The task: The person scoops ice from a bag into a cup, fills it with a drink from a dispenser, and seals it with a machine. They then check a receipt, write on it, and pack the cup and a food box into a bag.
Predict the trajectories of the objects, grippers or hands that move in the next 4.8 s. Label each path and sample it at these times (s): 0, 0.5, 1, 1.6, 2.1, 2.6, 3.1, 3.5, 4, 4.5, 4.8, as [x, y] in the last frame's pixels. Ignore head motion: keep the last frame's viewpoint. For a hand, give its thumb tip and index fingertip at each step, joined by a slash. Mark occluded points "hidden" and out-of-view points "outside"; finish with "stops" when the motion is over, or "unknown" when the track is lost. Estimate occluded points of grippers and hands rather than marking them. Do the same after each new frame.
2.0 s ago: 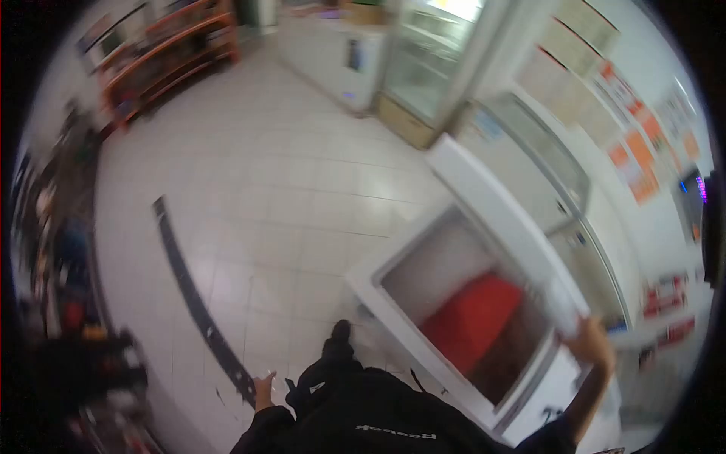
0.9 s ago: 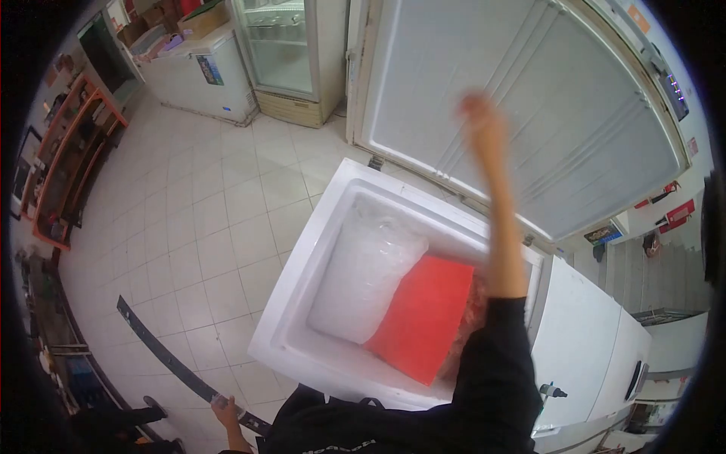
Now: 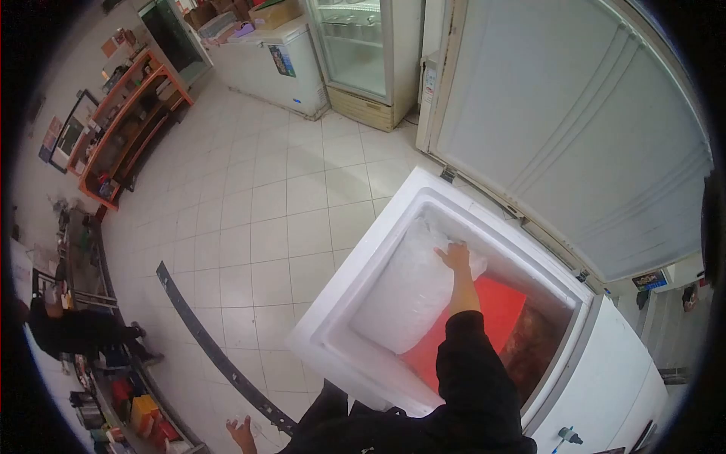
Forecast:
plastic bag of ice: [408, 284] [409, 297] [400, 313] [390, 334] [380, 331] [364, 329] [365, 330] [363, 329] [367, 329] [375, 324] [380, 322]
metal ice scoop: hidden hidden hidden [413, 318] [408, 309] [404, 310] [405, 309] [406, 333] [400, 313] [404, 312] [407, 309]
clear plastic cup: [247, 429] [241, 391] [341, 349] [371, 369] [371, 368] [379, 365] [379, 368] [382, 369] stops
left hand: [247, 419]/[228, 419] [246, 392]/[227, 385] [348, 366]/[350, 334] [360, 386]/[378, 358] [368, 385]/[379, 355] [374, 381]/[386, 350] [372, 382]/[383, 352] [373, 384]/[383, 353] [374, 385]/[384, 352] [379, 387]/[386, 353] [380, 388]/[388, 356]
right hand: [433, 250]/[448, 248] [420, 272]/[434, 275] [408, 303]/[420, 300] [388, 363]/[386, 353] [410, 318]/[413, 317] [412, 320]/[418, 312] [415, 320]/[425, 315] [426, 339]/[431, 336] [410, 309]/[418, 306] [407, 304]/[414, 310] [410, 311]/[414, 314]

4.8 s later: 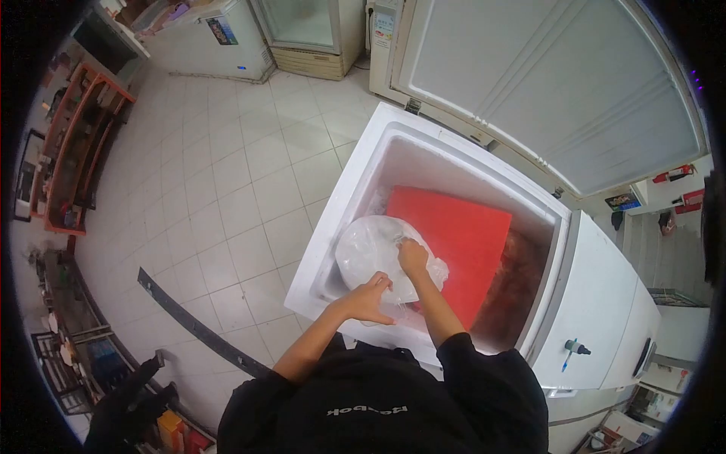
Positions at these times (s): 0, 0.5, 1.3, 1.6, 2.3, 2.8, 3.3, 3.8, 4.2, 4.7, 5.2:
plastic bag of ice: [378, 255] [381, 260] [384, 259] [384, 260] [390, 253] [396, 256] [402, 264] [398, 263] [394, 261] [386, 254] [369, 256]
metal ice scoop: [397, 241] [397, 242] [404, 302] [444, 249] [415, 226] [482, 263] [451, 276] [496, 249] [433, 245] [446, 234] [407, 248]
left hand: [393, 324]/[391, 290] [390, 321]/[393, 286] [391, 316]/[392, 278] [387, 318]/[391, 281] [391, 316]/[400, 278] [389, 316]/[399, 279] [386, 316]/[399, 275] [382, 319]/[395, 277] stops
right hand: [399, 244]/[403, 246] [412, 251]/[413, 250] [428, 305]/[426, 298] [474, 260]/[477, 262] [429, 224]/[432, 226] [464, 277]/[463, 279] [452, 288]/[444, 302] [470, 254]/[465, 260] [436, 256]/[436, 253] [456, 242]/[463, 245] [416, 245]/[422, 245]

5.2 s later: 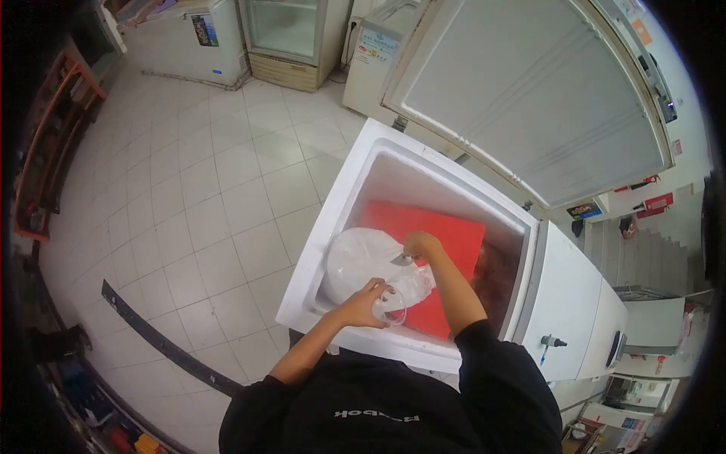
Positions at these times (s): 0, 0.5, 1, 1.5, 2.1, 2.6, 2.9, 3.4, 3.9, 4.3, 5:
metal ice scoop: [402, 259] [404, 263] [387, 250] [387, 253] [393, 263] [416, 301] [398, 257] [393, 243] [388, 251] [379, 246] [419, 297]
left hand: [384, 326]/[393, 291] [384, 326]/[394, 292] [384, 322]/[398, 289] [386, 322]/[398, 288] [393, 323]/[396, 285] [391, 323]/[390, 284] [395, 322]/[397, 285] [395, 316]/[404, 282] [394, 318]/[403, 283] [396, 314]/[401, 278] [392, 320]/[395, 282]
right hand: [408, 256]/[412, 256] [416, 260]/[419, 264] [389, 242]/[393, 243] [388, 248]/[391, 252] [412, 273]/[411, 269] [438, 311]/[445, 306] [407, 253]/[414, 254] [395, 240]/[400, 236] [391, 248]/[394, 249] [390, 256]/[393, 254] [442, 305]/[447, 296]

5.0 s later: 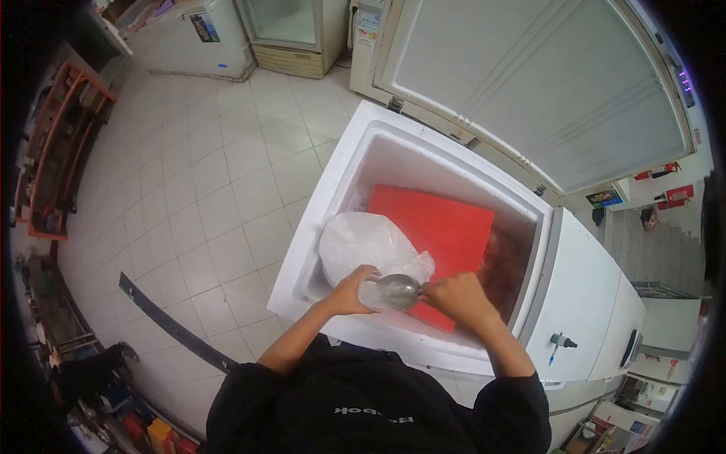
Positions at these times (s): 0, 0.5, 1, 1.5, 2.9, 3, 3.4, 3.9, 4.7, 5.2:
plastic bag of ice: [365, 250] [355, 252] [359, 257] [351, 255] [349, 274] [351, 279] [354, 273] [355, 274] [353, 262] [359, 248]
metal ice scoop: [399, 291] [381, 218] [358, 239] [404, 228] [322, 266] [339, 274] [364, 241] [365, 230] [410, 248] [381, 236]
clear plastic cup: [375, 293] [373, 299] [367, 307] [368, 305] [399, 304] [399, 304] [399, 304] [396, 302] [394, 303] [390, 298]
left hand: [377, 312]/[380, 272] [370, 317]/[376, 282] [366, 319]/[369, 288] [369, 318]/[368, 289] [400, 318]/[391, 288] [400, 320]/[392, 289] [400, 318]/[391, 290] [392, 308]/[382, 282] [393, 317]/[390, 285] [385, 313]/[396, 280]
right hand: [424, 300]/[431, 291] [390, 249]/[400, 252] [371, 254]/[380, 254] [376, 240]/[382, 232] [326, 281]/[325, 273] [349, 264]/[346, 258] [360, 245]/[355, 240] [384, 208]/[383, 199] [432, 256]/[443, 250] [386, 234]/[391, 232]

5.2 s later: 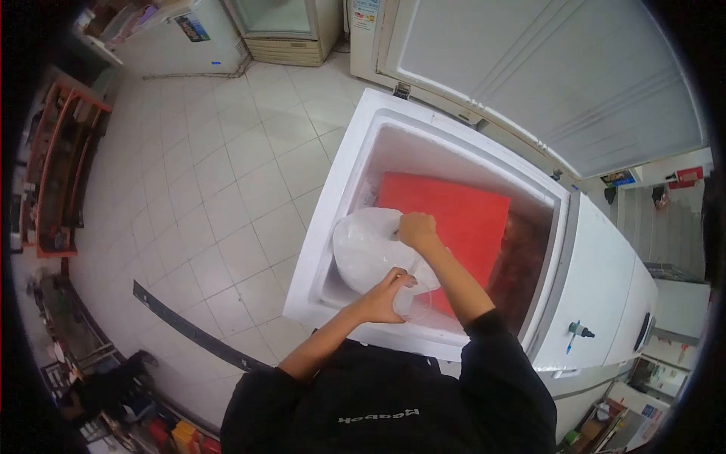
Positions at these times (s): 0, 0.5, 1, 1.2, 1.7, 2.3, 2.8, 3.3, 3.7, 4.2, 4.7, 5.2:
plastic bag of ice: [374, 250] [375, 240] [377, 241] [379, 243] [381, 250] [381, 250] [379, 249] [380, 240] [381, 236] stops
metal ice scoop: [396, 234] [391, 228] [395, 226] [387, 225] [404, 246] [439, 296] [403, 231] [398, 226] [395, 227] [399, 223] [398, 220] [393, 219]
clear plastic cup: [410, 302] [409, 298] [410, 299] [408, 299] [403, 298] [403, 301] [407, 298] [408, 290] [410, 289] stops
left hand: [405, 318]/[415, 283] [405, 315]/[415, 280] [405, 316]/[415, 281] [402, 317]/[413, 282] [403, 315]/[408, 279] [409, 317]/[403, 281] [408, 315]/[410, 279] [405, 308]/[415, 272] [406, 305]/[417, 268] [415, 309]/[421, 273] stops
right hand: [401, 231]/[407, 228] [396, 233]/[404, 230] [402, 230]/[405, 229] [394, 230]/[397, 228] [423, 259]/[431, 253] [464, 304]/[468, 303] [415, 227]/[416, 221] [402, 223]/[408, 216] [401, 226]/[407, 220] [404, 225]/[408, 223] stops

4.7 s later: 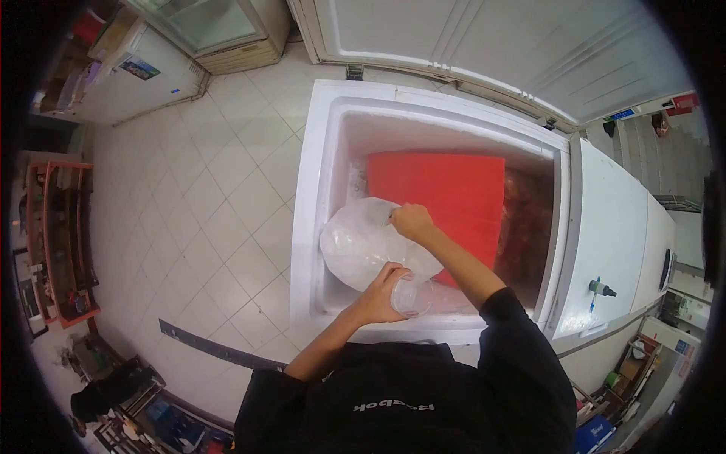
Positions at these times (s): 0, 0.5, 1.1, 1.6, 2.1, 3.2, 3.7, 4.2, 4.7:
metal ice scoop: [382, 215] [377, 215] [377, 220] [371, 214] [370, 216] [426, 303] [417, 205] [397, 188] [408, 197]
left hand: [414, 314]/[411, 276] [411, 310]/[410, 271] [413, 315]/[410, 276] [414, 314]/[408, 277] [411, 316]/[405, 279] [408, 317]/[397, 281] [404, 317]/[395, 280] [398, 314]/[396, 271] [398, 313]/[395, 272]
right hand: [393, 222]/[397, 221] [394, 222]/[397, 221] [382, 222]/[389, 224] [387, 219]/[390, 220] [381, 226]/[385, 222] [462, 309]/[457, 294] [433, 194]/[435, 190] [419, 201]/[421, 196] [431, 202]/[436, 199]

